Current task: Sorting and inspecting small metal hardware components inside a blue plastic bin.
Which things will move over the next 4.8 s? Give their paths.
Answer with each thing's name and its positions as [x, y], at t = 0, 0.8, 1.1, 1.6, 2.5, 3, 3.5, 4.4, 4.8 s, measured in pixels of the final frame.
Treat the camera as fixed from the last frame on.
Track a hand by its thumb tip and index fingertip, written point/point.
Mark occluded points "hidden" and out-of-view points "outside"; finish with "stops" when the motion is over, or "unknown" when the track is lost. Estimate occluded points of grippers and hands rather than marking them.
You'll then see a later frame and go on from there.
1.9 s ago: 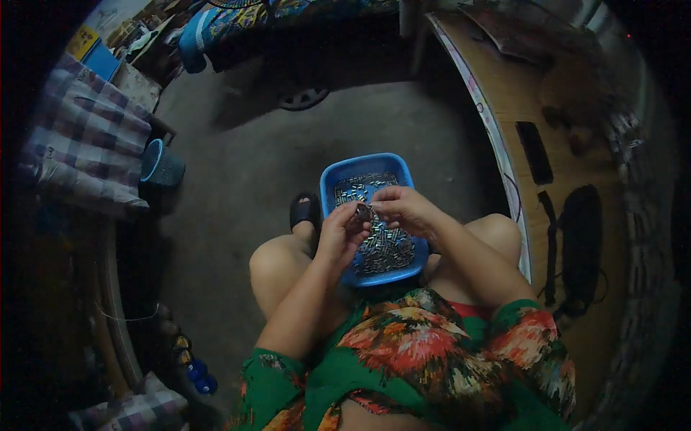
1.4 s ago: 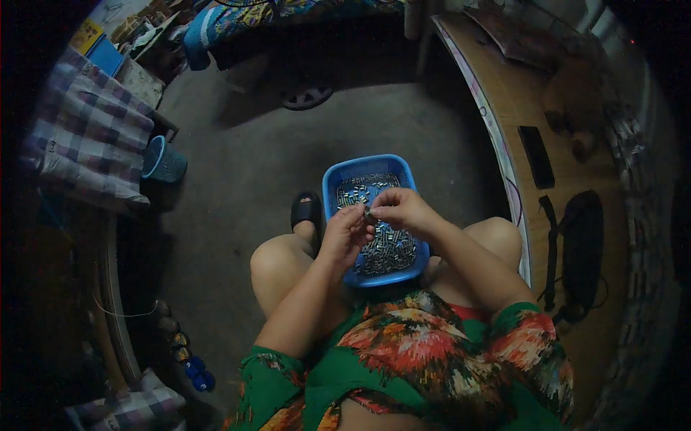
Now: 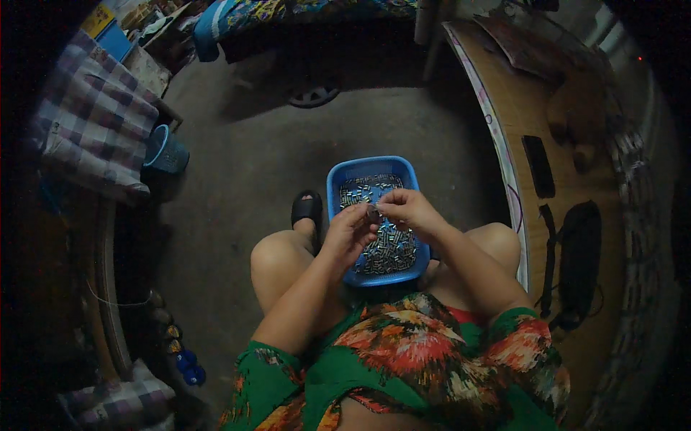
right hand: [380, 207]/[381, 208] [380, 209]/[378, 206] [389, 201]/[384, 196] [387, 200]/[384, 199] [378, 212]/[380, 210] [379, 215]/[371, 207] [381, 221]/[373, 212] stops

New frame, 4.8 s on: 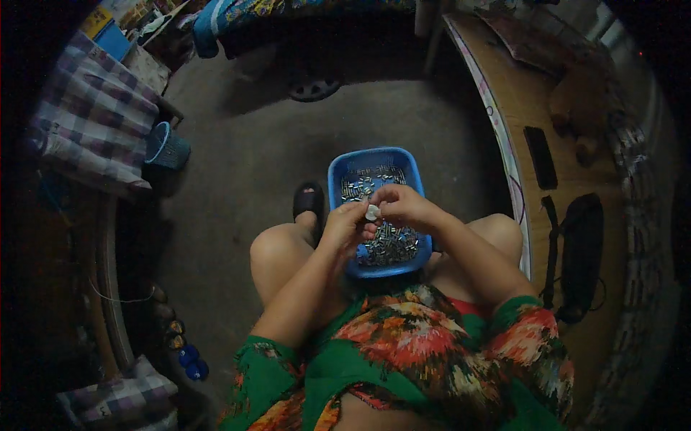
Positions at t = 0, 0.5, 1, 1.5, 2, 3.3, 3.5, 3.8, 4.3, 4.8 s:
small round metal disc with a center hole: [373, 212] [373, 203] [368, 202] [364, 207] [361, 200] [369, 207] [367, 210] [381, 208] [374, 207] [374, 211]
left hand: [365, 198]/[373, 209] [363, 195]/[373, 201] [356, 195]/[369, 190] [356, 197]/[371, 191] [353, 192]/[365, 193] [360, 192]/[373, 205] [362, 194]/[375, 206] [370, 196]/[384, 206] [364, 191]/[379, 204] [367, 194]/[377, 206]
right hand: [381, 213]/[374, 205] [381, 207]/[380, 201] [377, 212]/[377, 200] [374, 217]/[373, 205] [392, 197]/[388, 189] [376, 206]/[374, 202] [376, 209]/[376, 204] [384, 205]/[384, 197] [383, 209]/[376, 199] [379, 215]/[380, 206]

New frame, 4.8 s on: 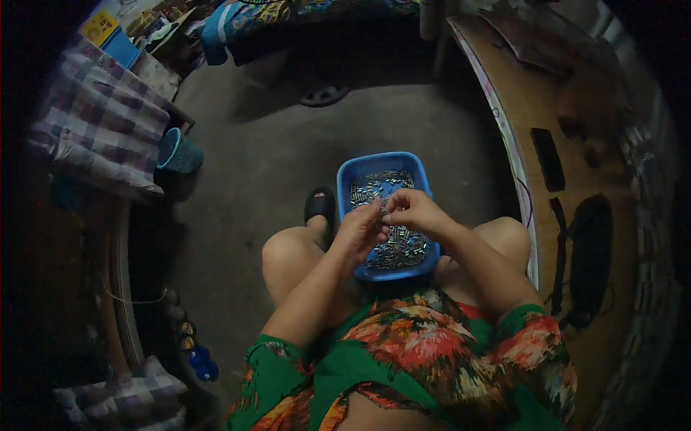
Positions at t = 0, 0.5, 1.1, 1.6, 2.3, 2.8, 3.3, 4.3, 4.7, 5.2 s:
right hand: [386, 219]/[388, 210] [390, 206]/[388, 200] [393, 204]/[389, 198] [394, 202]/[391, 195] [391, 204]/[389, 202] [387, 210]/[386, 208] [387, 213]/[388, 209] [387, 204]/[386, 206] [386, 210]/[386, 206] [390, 203]/[386, 198]

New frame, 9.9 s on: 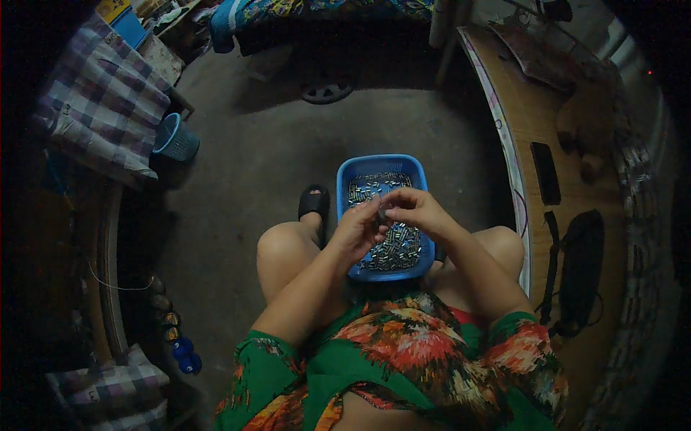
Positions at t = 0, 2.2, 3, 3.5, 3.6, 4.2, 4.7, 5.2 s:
small round metal disc with a center hole: [383, 213] [382, 210] [383, 213] [370, 205] [365, 202] [356, 201] stops
left hand: [373, 196]/[386, 207] [370, 200]/[381, 204] [374, 200]/[383, 205] [362, 193]/[368, 198] [354, 190]/[362, 196] [342, 189]/[352, 194] [342, 191]/[352, 196] [348, 190]/[355, 197]
right hand: [390, 211]/[385, 200] [393, 207]/[392, 200] [391, 212]/[387, 201] [384, 203]/[383, 197] [385, 204]/[386, 195] [382, 229]/[371, 209] [368, 226]/[369, 223] [377, 209]/[373, 207]

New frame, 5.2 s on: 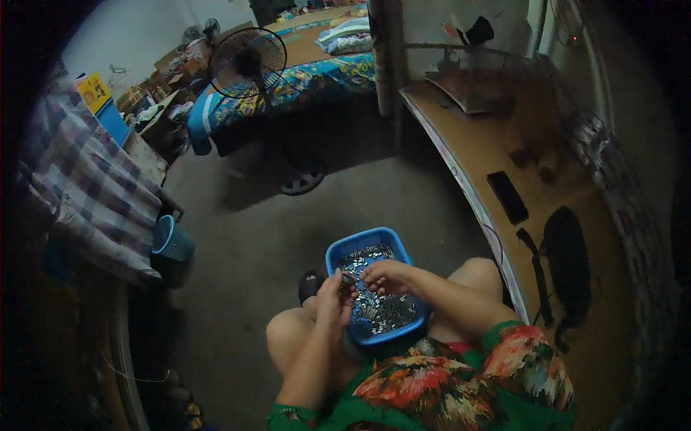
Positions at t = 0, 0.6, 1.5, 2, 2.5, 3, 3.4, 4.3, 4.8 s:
small round metal disc with a center hole: [348, 281] [358, 285] [368, 284] [366, 283] stops
left hand: [336, 272]/[344, 276] [347, 276]/[356, 279] [356, 274]/[364, 279] [356, 273]/[365, 279] [354, 273]/[364, 278] stops
right hand: [366, 282]/[362, 280] [373, 272]/[367, 274] [371, 276]/[373, 278] [369, 278]/[370, 277] [368, 280]/[368, 277] [372, 274]/[372, 274] [370, 277]/[370, 273] [377, 269]/[374, 266] [375, 269]/[373, 269]

